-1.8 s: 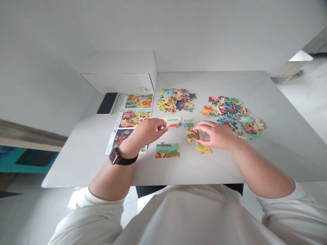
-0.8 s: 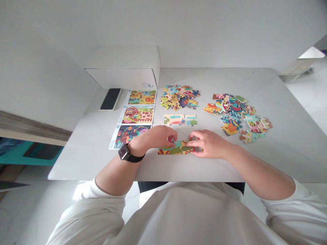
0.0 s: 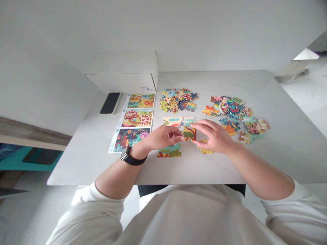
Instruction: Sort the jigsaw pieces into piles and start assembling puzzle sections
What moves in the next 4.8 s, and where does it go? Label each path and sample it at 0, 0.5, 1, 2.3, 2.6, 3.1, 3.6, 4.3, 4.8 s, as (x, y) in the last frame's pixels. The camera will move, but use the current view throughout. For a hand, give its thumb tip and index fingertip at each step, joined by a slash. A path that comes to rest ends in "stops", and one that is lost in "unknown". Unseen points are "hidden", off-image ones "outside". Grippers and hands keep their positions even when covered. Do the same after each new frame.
green and yellow jigsaw piece with red leaves: (190, 133) (188, 135) (188, 136) (208, 115) (207, 116) (206, 117) (207, 123) (205, 126) (203, 128)
left hand: (184, 138)/(179, 141) (183, 138)/(176, 141) (183, 130)/(178, 136) (178, 130)/(176, 133) (179, 130)/(177, 133) (179, 130)/(177, 133) (178, 130)/(177, 132) (167, 152)/(173, 143) (169, 158)/(174, 145)
right hand: (194, 139)/(188, 127) (197, 133)/(191, 126) (194, 140)/(188, 130) (212, 115)/(211, 111) (211, 115)/(210, 112) (210, 116)/(209, 113) (209, 117)/(206, 115) (206, 120)/(204, 119) (204, 123)/(203, 121)

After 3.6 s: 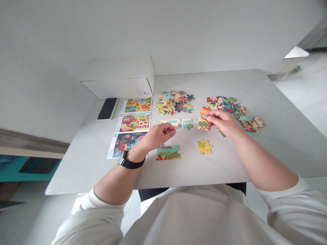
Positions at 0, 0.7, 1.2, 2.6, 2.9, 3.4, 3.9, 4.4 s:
green and yellow jigsaw piece with red leaves: (204, 123) (202, 127) (200, 129) (203, 129) stops
left hand: (176, 132)/(174, 134) (166, 155)/(172, 145) (168, 160)/(173, 147) (170, 141)/(168, 139) (170, 140)/(167, 139) (170, 139)/(167, 139) (169, 134)/(168, 133) (170, 135)/(169, 133)
right hand: (206, 118)/(203, 116) (203, 121)/(201, 119) (201, 123)/(200, 121) (204, 123)/(201, 121) (206, 125)/(202, 122) (206, 125)/(202, 122) (232, 104)/(229, 100) (224, 111)/(222, 109)

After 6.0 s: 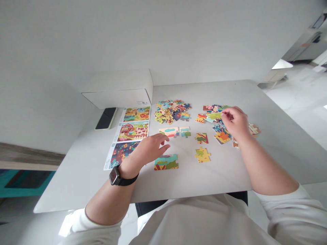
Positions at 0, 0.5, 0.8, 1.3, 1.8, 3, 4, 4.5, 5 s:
jigsaw piece with brown trunk and orange patch: (215, 116) (185, 137) (182, 137) (179, 135) (181, 135) (181, 137) (180, 138) (179, 138) (177, 137)
left hand: (168, 145)/(168, 143) (179, 137)/(181, 142) (180, 138)/(176, 142) (176, 134)/(169, 136) (176, 135)/(172, 137) (161, 137)/(164, 130) (175, 147)/(177, 136) (175, 147)/(175, 137) (173, 145)/(174, 135)
right hand: (223, 114)/(221, 114) (193, 142)/(189, 142) (188, 146)/(184, 148) (190, 140)/(188, 135) (186, 144)/(186, 139) stops

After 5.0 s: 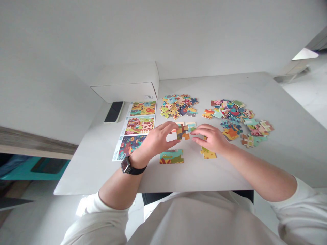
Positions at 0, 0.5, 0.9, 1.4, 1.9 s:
jigsaw piece with brown trunk and orange patch: (183, 131) (167, 132) (167, 138) (168, 140) (170, 141)
left hand: (179, 140)/(179, 130) (163, 139)/(164, 131) (163, 143)/(164, 135) (165, 145)/(167, 138) (171, 135)/(169, 136)

